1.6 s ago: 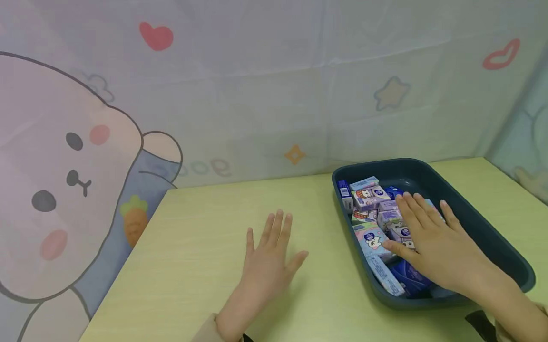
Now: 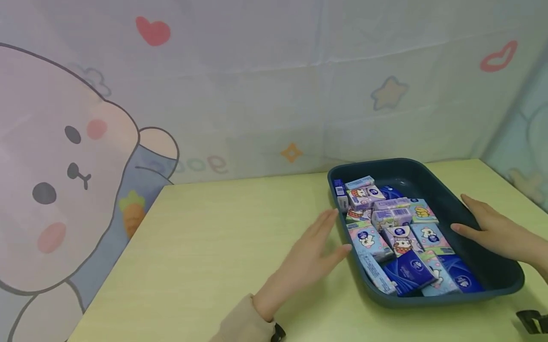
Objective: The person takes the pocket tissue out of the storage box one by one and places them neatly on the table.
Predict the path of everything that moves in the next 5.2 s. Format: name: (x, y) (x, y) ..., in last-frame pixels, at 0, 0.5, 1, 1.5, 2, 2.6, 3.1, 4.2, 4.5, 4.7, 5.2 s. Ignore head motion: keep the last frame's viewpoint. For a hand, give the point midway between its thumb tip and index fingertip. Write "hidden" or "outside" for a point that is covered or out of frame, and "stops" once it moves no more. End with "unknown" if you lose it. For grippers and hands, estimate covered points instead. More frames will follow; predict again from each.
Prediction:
light blue cartoon tissue pack: (369, 240) (369, 240) (369, 240) (375, 240) (370, 227) (328, 192) (319, 196) (326, 208) (326, 209) (326, 209) (321, 210)
left hand: (337, 222) (364, 220) (368, 232) (367, 234) (367, 219) (328, 186) (320, 193) (324, 206) (324, 206) (324, 204) (319, 195)

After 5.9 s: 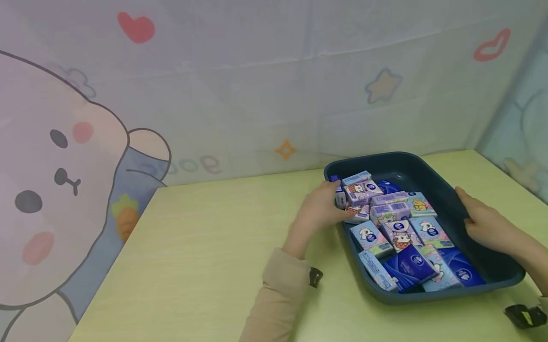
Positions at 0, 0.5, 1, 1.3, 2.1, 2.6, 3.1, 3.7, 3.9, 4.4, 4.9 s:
pastel blue and pink tissue pack: (371, 238) (371, 238) (371, 238) (371, 238) (383, 242) (382, 237) (377, 225) (354, 199) (342, 193) (311, 192) (300, 200)
left hand: (340, 196) (363, 214) (371, 229) (373, 232) (372, 232) (371, 227) (369, 218) (347, 195) (337, 190) (312, 190) (301, 198)

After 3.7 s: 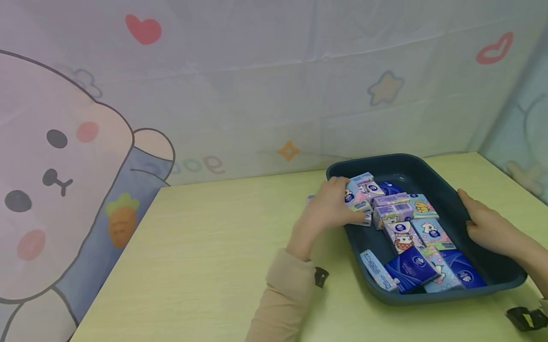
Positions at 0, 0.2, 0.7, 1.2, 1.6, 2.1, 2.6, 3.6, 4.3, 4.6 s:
pastel blue and pink tissue pack: (356, 198) (344, 191) (314, 191) (302, 199) (300, 202) (301, 205) (301, 206) (294, 207) stops
left hand: (349, 195) (339, 191) (314, 191) (302, 199) (300, 202) (300, 205) (300, 205) (300, 199) (333, 197) (358, 216)

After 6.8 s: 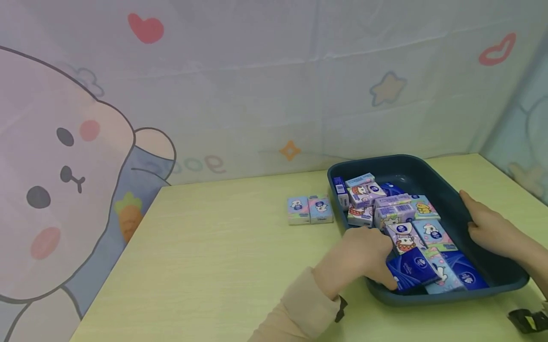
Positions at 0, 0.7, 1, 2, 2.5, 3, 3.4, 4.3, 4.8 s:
pastel blue cartoon tissue pack: hidden (370, 249) (338, 221) (285, 198) (280, 201) (278, 207) stops
left hand: (382, 265) (362, 242) (334, 217) (286, 199) (281, 201) (279, 203) (281, 205) (281, 207) (280, 202)

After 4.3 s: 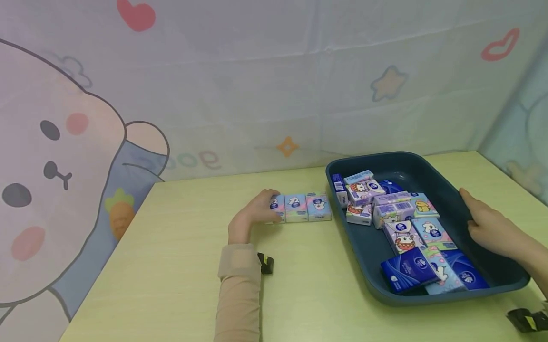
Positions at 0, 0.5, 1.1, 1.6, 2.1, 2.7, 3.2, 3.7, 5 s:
dark blue tissue pack: (409, 269) (409, 269) (409, 269) (409, 269) (409, 269) (409, 269) (422, 271) (420, 270) (321, 180)
left hand: (278, 204) (277, 199) (316, 192) (377, 217) (403, 254) (413, 265) (408, 263) (409, 264) (315, 183)

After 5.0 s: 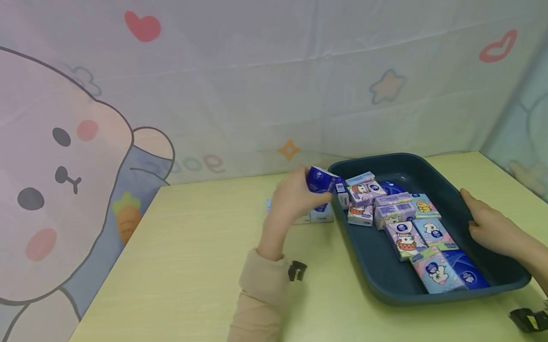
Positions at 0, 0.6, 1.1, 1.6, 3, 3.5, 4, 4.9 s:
dark blue tissue pack: (321, 181) (269, 190) (255, 199) (256, 208) stops
left hand: (316, 185) (268, 189) (255, 198) (256, 204) (253, 194) (294, 175) (385, 212) (425, 265)

